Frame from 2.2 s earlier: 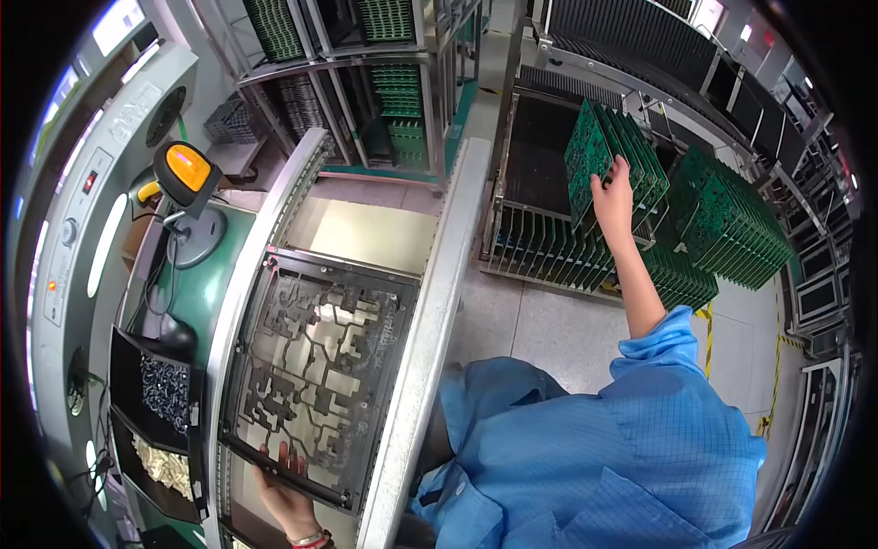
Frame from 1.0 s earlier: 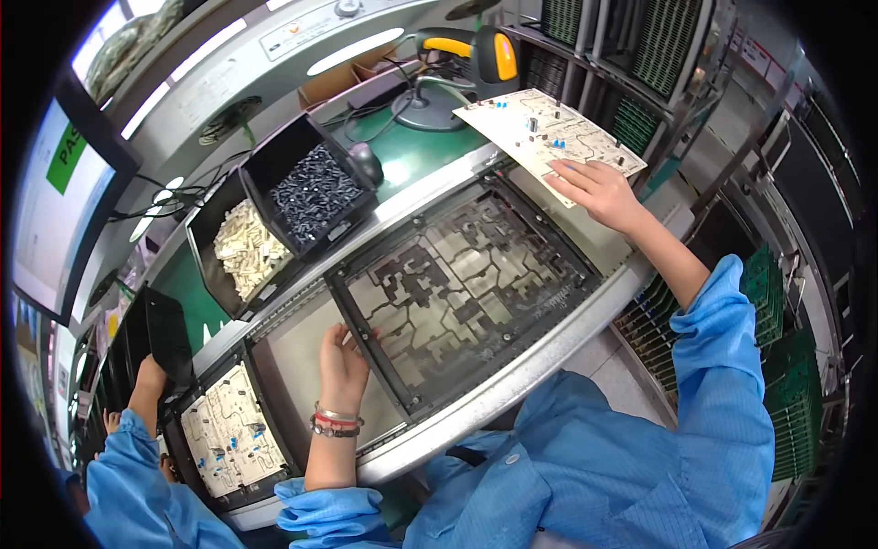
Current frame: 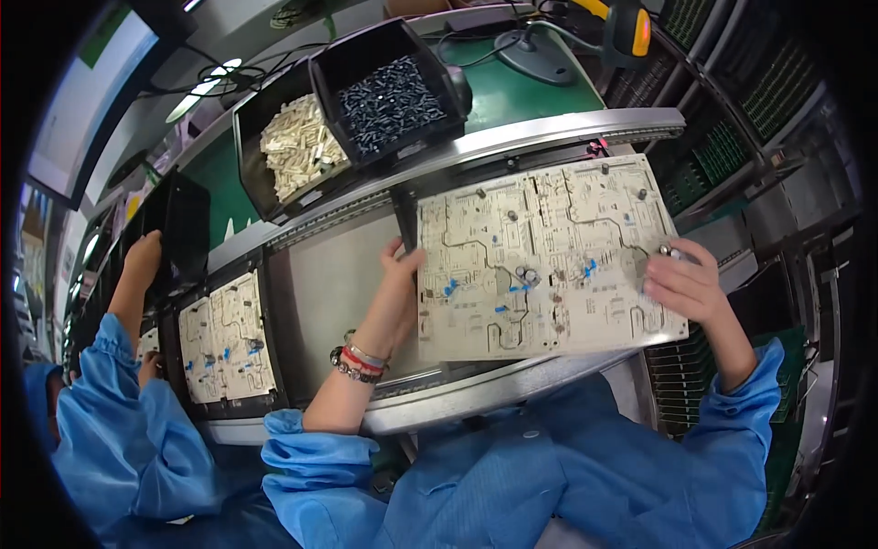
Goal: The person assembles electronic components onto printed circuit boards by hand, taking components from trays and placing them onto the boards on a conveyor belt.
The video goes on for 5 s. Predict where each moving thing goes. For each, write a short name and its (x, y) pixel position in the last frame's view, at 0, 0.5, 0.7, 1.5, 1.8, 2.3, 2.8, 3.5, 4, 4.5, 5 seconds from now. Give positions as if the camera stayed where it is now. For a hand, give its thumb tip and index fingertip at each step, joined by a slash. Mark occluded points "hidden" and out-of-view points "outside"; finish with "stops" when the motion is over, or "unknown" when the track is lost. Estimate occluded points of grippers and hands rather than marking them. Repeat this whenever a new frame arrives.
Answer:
cream printed circuit board: (545, 258) (537, 245) (535, 244) (517, 239) (510, 242) (508, 251) stops
left hand: (409, 243)/(412, 239) (447, 293)/(460, 253) (445, 293)/(456, 250) (443, 288)/(444, 250) (449, 296)/(444, 258) (434, 316)/(439, 296) (427, 361)/(437, 327) (406, 216)/(414, 195) (411, 229)/(421, 214) (416, 242)/(416, 218) (414, 249)/(417, 224)
right hand: (654, 285)/(648, 281) (637, 241)/(608, 224) (636, 245)/(604, 227) (591, 267)/(575, 247) (590, 262)/(569, 234) (564, 324)/(547, 306) (588, 283)/(571, 257) (641, 271)/(626, 266) (509, 177)/(501, 160) (568, 155)/(568, 143) (574, 164)/(575, 155)

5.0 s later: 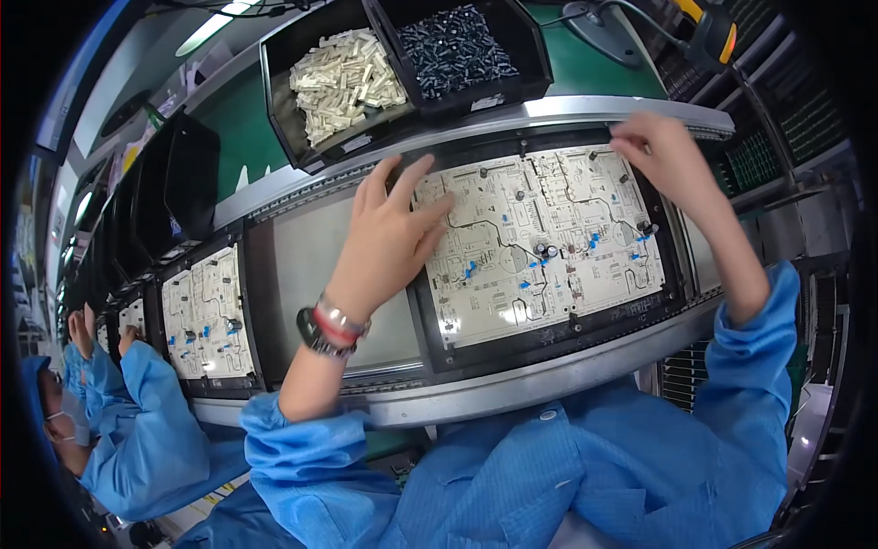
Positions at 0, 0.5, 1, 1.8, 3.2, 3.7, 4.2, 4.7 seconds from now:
small black component: hidden hidden hidden hidden (429, 341) (411, 341) (401, 338) (401, 338)
white plastic connector: hidden hidden hidden hidden (372, 213) (367, 210) (371, 213) (457, 249)
left hand: (434, 229)/(441, 200) outside unknown
right hand: (626, 155)/(628, 145) (672, 259)/(648, 207) (719, 230)/(696, 200) (477, 65)/(468, 56) (465, 333)/(447, 330) (439, 333)/(425, 327) (450, 284)/(414, 266) (496, 43)/(492, 42)

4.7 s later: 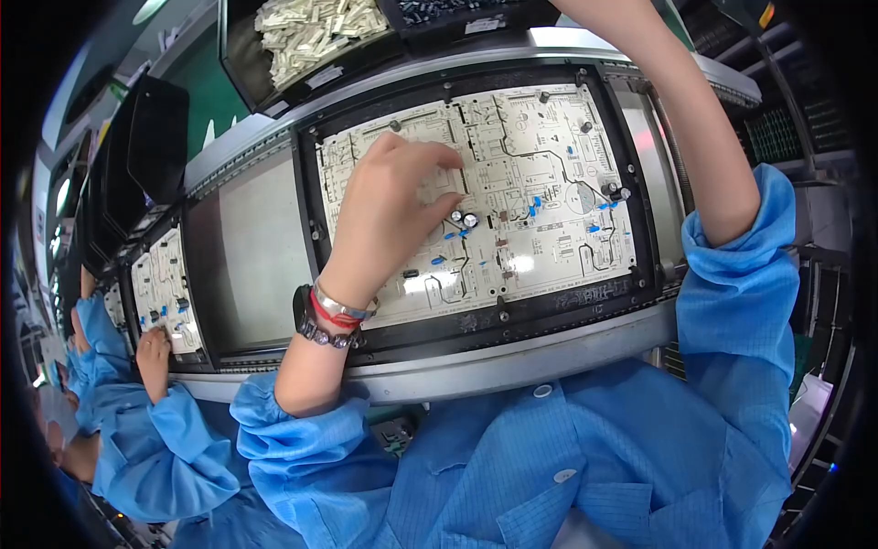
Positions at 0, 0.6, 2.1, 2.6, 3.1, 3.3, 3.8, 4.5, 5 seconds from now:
small black component: hidden hidden (529, 150) (524, 247) (492, 256) stops
white plastic connector: (458, 181) (461, 182) (437, 187) (437, 187) hidden hidden hidden hidden hidden
white plastic connector: hidden hidden (319, 31) (434, 105) (478, 126) (492, 137) (566, 154) (535, 162) (532, 167)
left hand: (449, 198)/(455, 168) (432, 207)/(452, 175) (321, 37)/(315, 30) (433, 116)/(444, 92) (457, 125)/(467, 119) (479, 137)/(488, 130) (558, 175)/(567, 160) (524, 180)/(533, 144) (522, 178)/(529, 156)
right hand: outside outside (541, 161)/(533, 141) (539, 257)/(533, 251) (547, 251)/(533, 230) (587, 200)/(574, 167) (701, 177)/(693, 147) (723, 206)/(718, 178) (721, 216)/(720, 187)

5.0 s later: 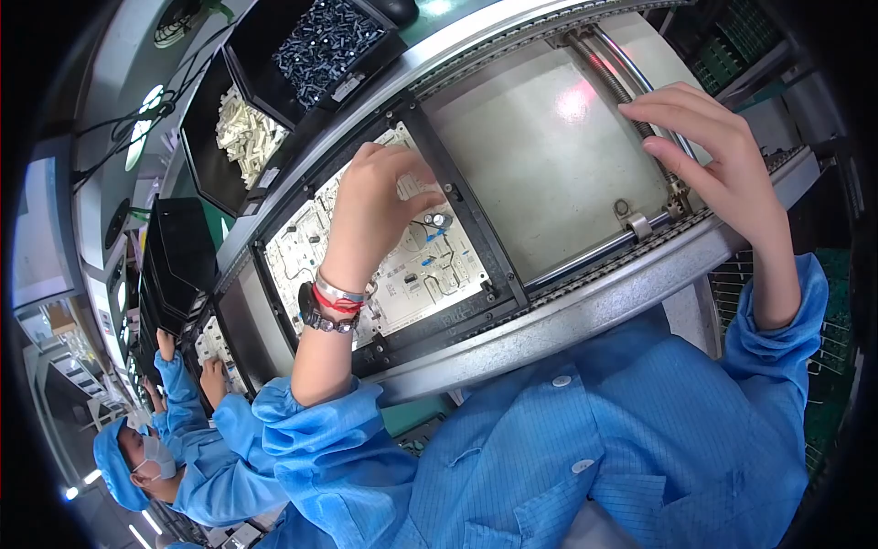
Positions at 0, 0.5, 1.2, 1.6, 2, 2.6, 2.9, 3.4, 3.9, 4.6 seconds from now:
white plastic connector: (436, 187) (421, 193) (413, 198) (408, 205) (403, 206) (395, 208) (390, 212) (390, 212) (388, 213) (382, 218)
left hand: (433, 199)/(426, 179) (416, 205)/(418, 186) (409, 209)/(410, 190) (404, 218)/(400, 197) (399, 219)/(394, 198) (390, 226)/(385, 197) (389, 232)/(381, 198) (382, 236)/(382, 191) (381, 239)/(382, 192) (372, 244)/(377, 194)
right hand: (649, 146)/(631, 112) (618, 129)/(602, 111) (613, 125)/(602, 116) (612, 126)/(602, 116) (615, 131)/(603, 119) (618, 134)/(607, 120) (623, 138)/(610, 123) (634, 144)/(616, 128) stops

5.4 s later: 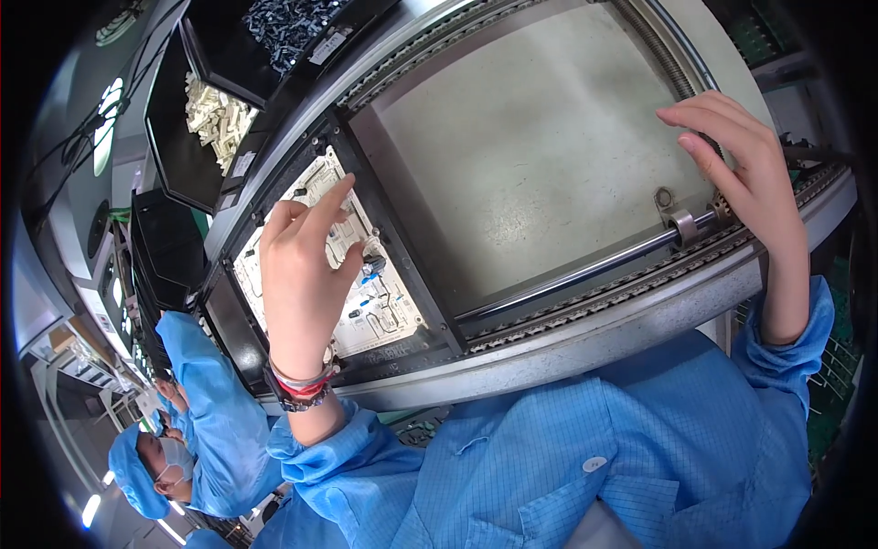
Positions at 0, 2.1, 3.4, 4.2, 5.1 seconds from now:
white plastic connector: (357, 217) (520, 270) (350, 228) (350, 234) (337, 235)
left hand: (351, 249)/(353, 184) (515, 306)/(454, 235) (350, 250)/(327, 218) (343, 254)/(336, 216) (339, 256)/(332, 226)
right hand: (693, 139)/(673, 116) (542, 268)/(514, 235) (602, 207)/(549, 131) (618, 201)/(565, 142) (593, 199)/(537, 153)

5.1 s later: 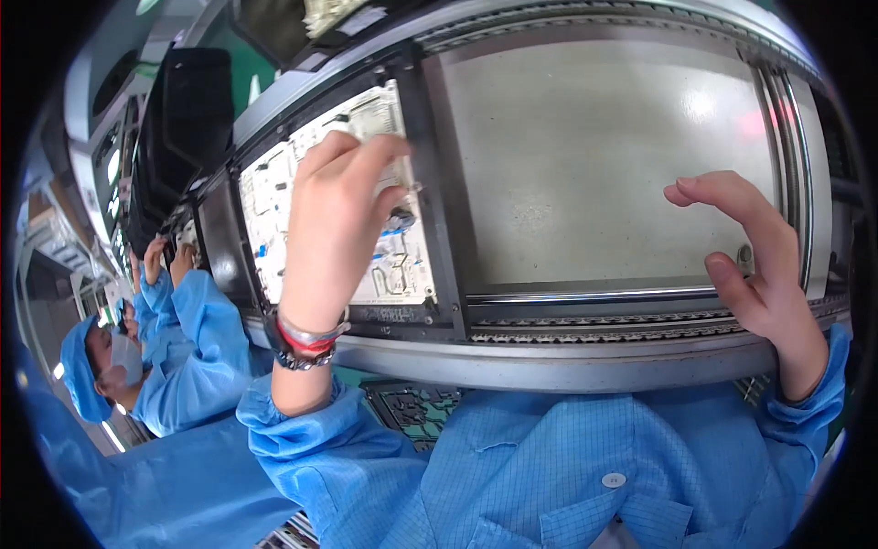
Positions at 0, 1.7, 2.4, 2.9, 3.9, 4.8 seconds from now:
black board carrier frame: hidden outside (355, 495) (374, 485) (378, 524) (556, 396)
black board carrier frame: hidden outside (330, 536) (340, 530) stops
left hand: (393, 196)/(401, 159) (400, 538)/(398, 544) (385, 515)/(353, 529) (397, 459)/(359, 471) outside (669, 265)/(627, 114)
right hand: (705, 265)/(681, 193) (708, 73)/(694, 75) (643, 220)/(619, 218) (656, 219)/(634, 221) (658, 299)/(637, 288) (843, 356)/(828, 319)

